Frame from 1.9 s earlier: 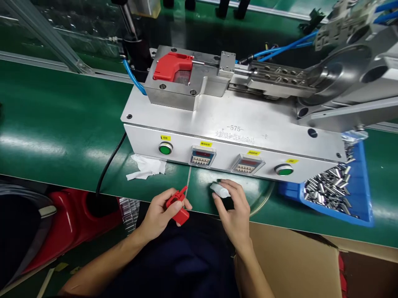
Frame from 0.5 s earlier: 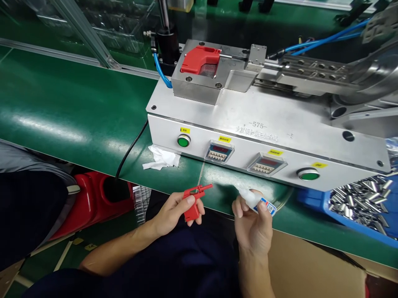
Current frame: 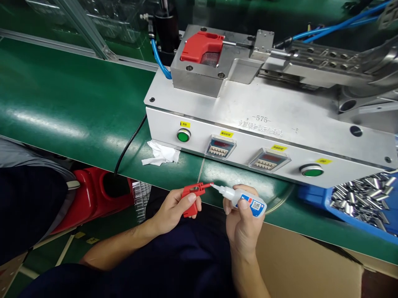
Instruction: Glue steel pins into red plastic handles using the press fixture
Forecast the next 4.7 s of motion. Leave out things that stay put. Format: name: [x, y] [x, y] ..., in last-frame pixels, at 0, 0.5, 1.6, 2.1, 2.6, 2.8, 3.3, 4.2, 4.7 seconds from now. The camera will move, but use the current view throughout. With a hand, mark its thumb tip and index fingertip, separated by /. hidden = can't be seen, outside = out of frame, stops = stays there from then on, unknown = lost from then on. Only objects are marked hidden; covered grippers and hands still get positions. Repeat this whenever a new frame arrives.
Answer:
left hand: [197, 191]/[200, 211] [197, 192]/[199, 209] [199, 193]/[201, 209] [199, 194]/[201, 208] [198, 194]/[200, 209] [198, 193]/[200, 208] [198, 193]/[200, 208] [192, 189]/[199, 197] [199, 194]/[203, 199]
right hand: [239, 193]/[234, 188] [232, 193]/[228, 188] [238, 191]/[232, 188] [239, 192]/[232, 188] [238, 192]/[231, 188] [238, 192]/[231, 189] [236, 193]/[229, 188] [247, 191]/[237, 186] [243, 194]/[233, 187]

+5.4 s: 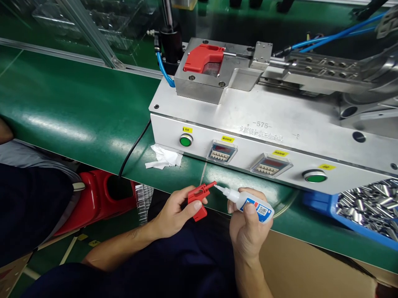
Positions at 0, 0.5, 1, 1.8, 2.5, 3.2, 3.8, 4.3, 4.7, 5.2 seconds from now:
red plastic handle: [198, 200] [198, 200] [198, 200] [197, 199] [194, 199] [200, 199] [201, 191] stops
white glue bottle: [251, 204] [249, 203] [248, 203] [245, 203] [235, 202] [249, 191] stops
left hand: [202, 200]/[206, 204] [202, 199]/[205, 204] [202, 199]/[206, 204] [200, 198]/[204, 202] [200, 197]/[203, 203] [204, 198]/[206, 201] [206, 190]/[204, 191] stops
right hand: [246, 197]/[239, 191] [243, 196]/[237, 189] [243, 196]/[236, 190] [240, 197]/[235, 191] [229, 203]/[232, 194] [244, 194]/[249, 179] [377, 237]/[358, 238] [353, 196]/[337, 190] [362, 199]/[351, 195] [350, 186]/[352, 189]

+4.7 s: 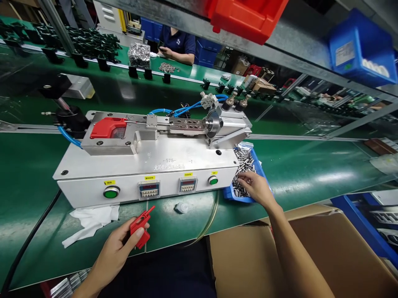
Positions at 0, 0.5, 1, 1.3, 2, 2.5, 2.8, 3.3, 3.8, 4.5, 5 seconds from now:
red plastic handle: [140, 227] [141, 227] [142, 228] [147, 224] [141, 220] [136, 220] [136, 220] [129, 222] [119, 113] [109, 120] [109, 120]
red plastic handle: [108, 127] [108, 127] [108, 127] [108, 127] [108, 127] [102, 117] [84, 75] [166, 150] [170, 150] stops
steel pin: hidden hidden [249, 174] [232, 165] hidden hidden hidden hidden hidden hidden hidden
left hand: [143, 224]/[146, 223] [143, 224]/[148, 223] [143, 225]/[148, 224] [147, 222]/[152, 221] [141, 220]/[139, 229] [136, 219]/[133, 229] [137, 222]/[138, 223] [127, 220]/[137, 207] [115, 113]/[112, 105] [106, 190]/[118, 181] [111, 184]/[114, 182]
right hand: [237, 177]/[234, 177] [230, 172]/[231, 174] [249, 169]/[249, 168] [229, 164]/[236, 166] [134, 116]/[132, 113] [115, 115]/[114, 115] [102, 86]/[102, 86] [173, 154]/[168, 141] [201, 177]/[196, 165] [213, 174]/[212, 172] [210, 174]/[212, 172]

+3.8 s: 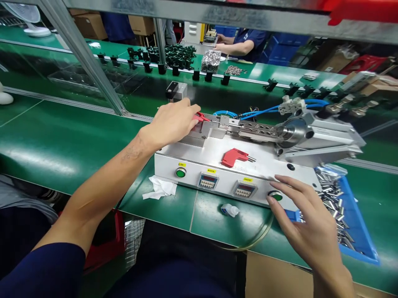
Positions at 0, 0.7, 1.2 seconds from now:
left hand: [199, 118]/[195, 111] [179, 175]/[188, 171] [184, 172]/[186, 171]
right hand: [269, 194]/[267, 180] [281, 196]/[279, 193] [276, 195]/[279, 194]

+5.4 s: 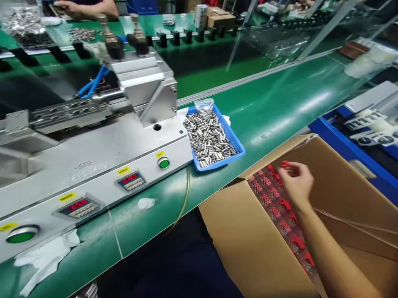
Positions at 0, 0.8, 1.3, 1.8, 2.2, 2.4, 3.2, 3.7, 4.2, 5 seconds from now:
red plastic handle: hidden [95, 244] [87, 244] [87, 250] [92, 248] [93, 247] [93, 247] [91, 247] [92, 247] [101, 244]
white glue bottle: [146, 204] [146, 204] [154, 208] [150, 214] [151, 214] [151, 214] [153, 207] [147, 207] stops
right hand: [272, 165]/[276, 164] [137, 203]/[136, 190] [128, 219]/[134, 211] [118, 224]/[132, 222] [121, 223]/[133, 223] [122, 222]/[133, 223] [129, 215]/[137, 211] [130, 217]/[130, 208] [137, 209]/[134, 204] [140, 212]/[130, 202]

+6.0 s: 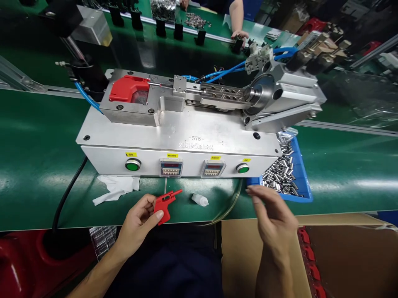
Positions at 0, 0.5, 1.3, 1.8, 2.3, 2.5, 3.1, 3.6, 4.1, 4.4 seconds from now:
steel pin: hidden hidden hidden hidden hidden [271, 172] [261, 183] [254, 197] [250, 196] [250, 193]
right hand: [253, 193]/[248, 188] [262, 177]/[259, 174] [265, 170]/[267, 171] [267, 172]/[267, 167] [266, 172]/[267, 169] [268, 171]/[273, 169] [264, 184]/[269, 183] [257, 197]/[257, 194] [253, 194]/[251, 189] [251, 192]/[252, 190]

